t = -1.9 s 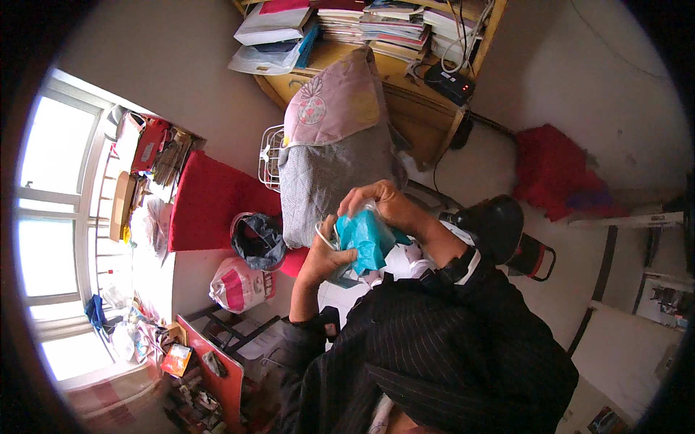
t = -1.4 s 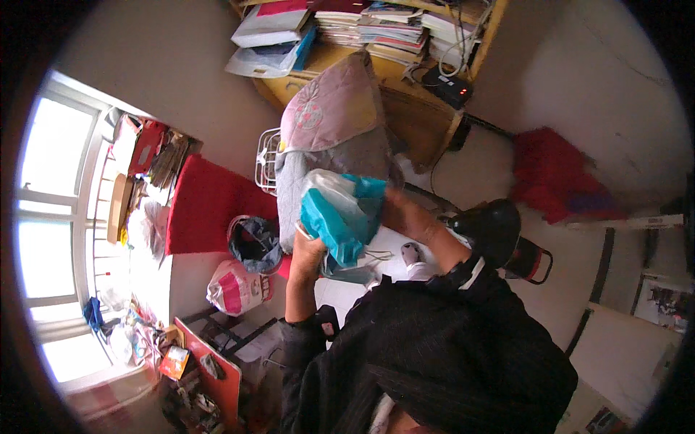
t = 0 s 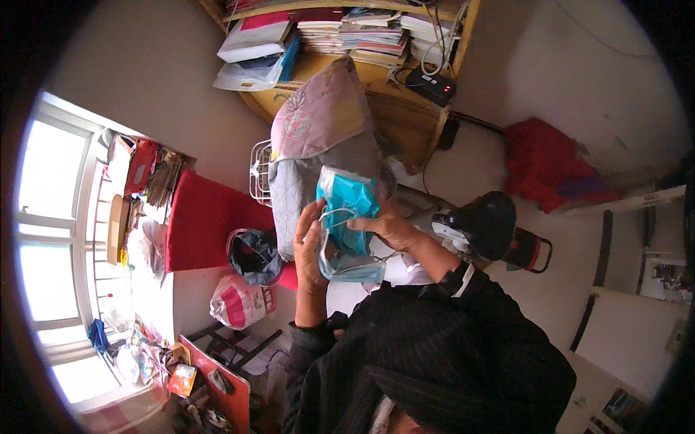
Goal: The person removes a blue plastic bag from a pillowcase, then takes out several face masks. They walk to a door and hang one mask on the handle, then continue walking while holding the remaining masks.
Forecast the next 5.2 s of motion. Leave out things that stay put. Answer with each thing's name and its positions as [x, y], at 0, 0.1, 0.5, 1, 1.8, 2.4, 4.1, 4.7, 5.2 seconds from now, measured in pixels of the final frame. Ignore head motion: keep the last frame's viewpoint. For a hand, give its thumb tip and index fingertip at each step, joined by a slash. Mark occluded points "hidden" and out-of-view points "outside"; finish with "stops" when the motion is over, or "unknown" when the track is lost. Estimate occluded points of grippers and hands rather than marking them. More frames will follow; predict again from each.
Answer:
teal plastic bag: [349, 208] [348, 209] [357, 214] [360, 238] [370, 240] [361, 234] [377, 195] hidden hidden
bunch of light blue face masks: [352, 268] [346, 272] [318, 271] [340, 283] [367, 284] hidden hidden hidden hidden
left hand: [315, 223]/[315, 203] [300, 226]/[306, 206] [305, 236]/[304, 221] [344, 248]/[345, 247] [345, 245]/[351, 235] [342, 263]/[350, 236] [379, 234]/[367, 217] [378, 239]/[368, 224] [378, 248]/[371, 241]
right hand: [352, 221]/[347, 202] [353, 225]/[349, 199] [369, 227]/[360, 203] [372, 241]/[358, 226] [371, 229]/[357, 221] [377, 217]/[358, 228] [375, 190]/[374, 177] [368, 186]/[366, 180] [365, 189]/[363, 183]

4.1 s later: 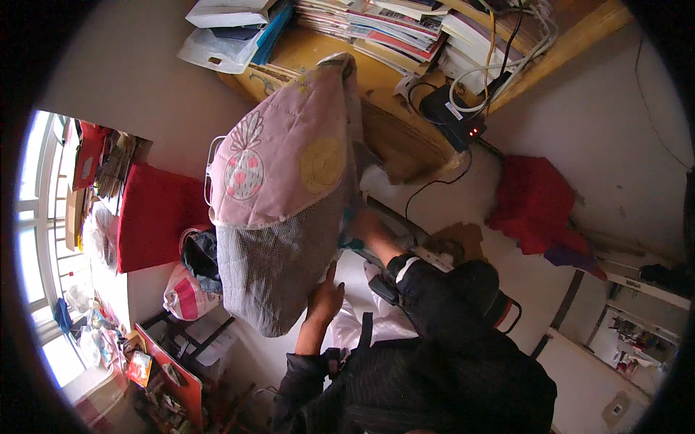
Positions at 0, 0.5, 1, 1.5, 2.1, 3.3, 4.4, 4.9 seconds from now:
pink and gray quilted cover: [280, 206] [280, 206] [280, 206] [280, 206] [280, 206] [278, 219] [327, 257] [353, 225]
left hand: [342, 284]/[331, 260] [340, 289]/[332, 268] [339, 295]/[332, 282] [340, 303]/[334, 291] [330, 311]/[323, 298] [268, 322]/[256, 306] [338, 361]/[343, 355] [326, 337]/[332, 328]
right hand: [348, 220]/[350, 201] [341, 209]/[340, 200] [338, 206]/[336, 198] [347, 218]/[344, 207] [345, 222]/[341, 209] [337, 194]/[342, 159] [431, 169]/[422, 161] [434, 172]/[422, 167]

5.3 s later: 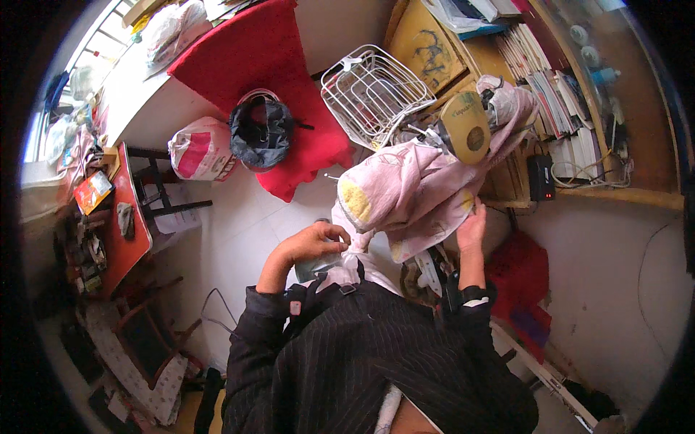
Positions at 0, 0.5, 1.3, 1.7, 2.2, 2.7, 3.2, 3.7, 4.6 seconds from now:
bunch of light blue face masks: [317, 267] [309, 247] [281, 169] [276, 163] [314, 108] [363, 105] [351, 107] [361, 97] [389, 122]
pink helmet with black lining: [261, 130] [261, 130] [261, 130] [261, 130] [261, 130] [272, 142] [275, 146] [276, 140] [321, 81]
white wire basket lid: [377, 95] [377, 95] [377, 95] [377, 95] [377, 95] [365, 88] [367, 91] [367, 82] [402, 79]
left hand: [346, 249]/[348, 246] [322, 216]/[325, 214] [265, 132]/[281, 130] [264, 135]/[273, 129] [236, 140]/[235, 139] [254, 154]/[243, 157] [256, 156]/[254, 157] [255, 159]/[254, 157] [277, 90]/[278, 77]
right hand: [482, 202]/[471, 193] [442, 202]/[450, 196] [312, 167]/[322, 133] [268, 187]/[276, 183] [300, 114]/[305, 115] [351, 108]/[356, 111] [341, 111]/[346, 114] [350, 99]/[353, 106] [385, 112]/[383, 116]

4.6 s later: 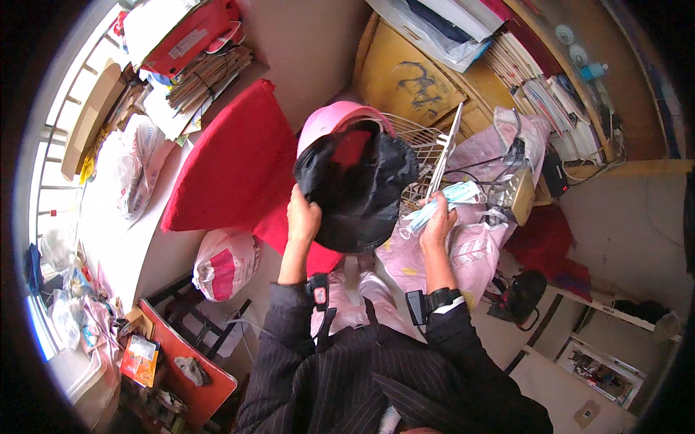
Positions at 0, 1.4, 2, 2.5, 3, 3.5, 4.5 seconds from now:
bunch of light blue face masks: [445, 203] [436, 200] [427, 196] [411, 181] [367, 163] [344, 184] [371, 323]
pink helmet with black lining: [354, 177] [395, 159] [390, 159] [370, 164] stops
white wire basket lid: [445, 155] [435, 150] [426, 148] [403, 137] [382, 143] [366, 159] [414, 223]
left hand: [308, 203]/[298, 184] [380, 162]/[364, 151] [386, 171]/[360, 152] [356, 210]/[338, 197] [309, 243]/[299, 235] [313, 253]/[300, 239] [375, 312]/[382, 308]
right hand: [439, 194]/[436, 196] [426, 192]/[423, 197] [418, 190]/[414, 190] [398, 178]/[396, 181] [355, 159]/[356, 162] [334, 187]/[335, 194] [409, 373]/[414, 370]

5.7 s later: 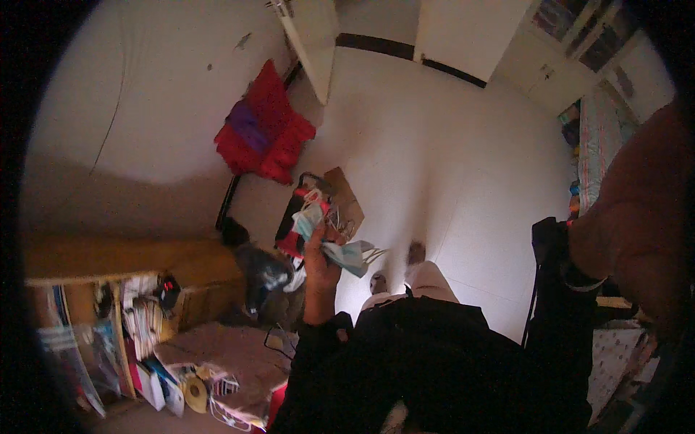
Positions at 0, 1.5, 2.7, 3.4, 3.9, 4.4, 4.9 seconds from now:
bunch of light blue face masks: [331, 241] outside outside outside outside outside outside
left hand: [322, 228]/[324, 222] outside outside outside outside outside outside
right hand: [612, 173]/[660, 129] outside outside outside outside outside outside

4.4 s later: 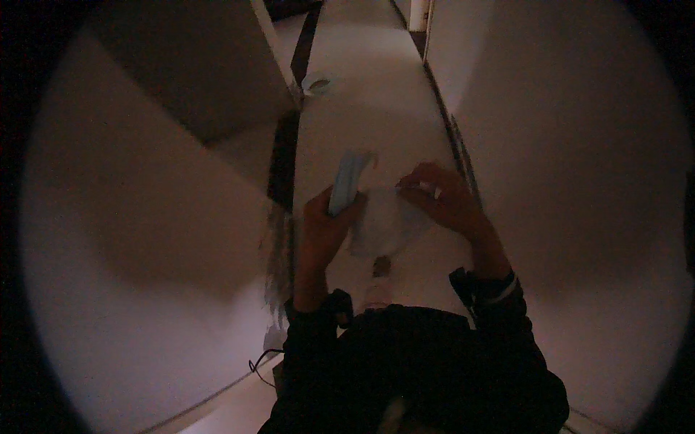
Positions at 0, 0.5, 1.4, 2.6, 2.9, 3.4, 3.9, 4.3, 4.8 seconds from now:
bunch of light blue face masks: [371, 206] [388, 72] outside outside outside outside outside outside [510, 3]
left hand: [368, 189]/[360, 190] [379, 68]/[372, 70] outside outside outside outside outside outside [504, 1]/[507, 1]
right hand: [409, 188]/[408, 178] [404, 60]/[405, 61] outside outside outside outside outside outside [510, 3]/[510, 6]

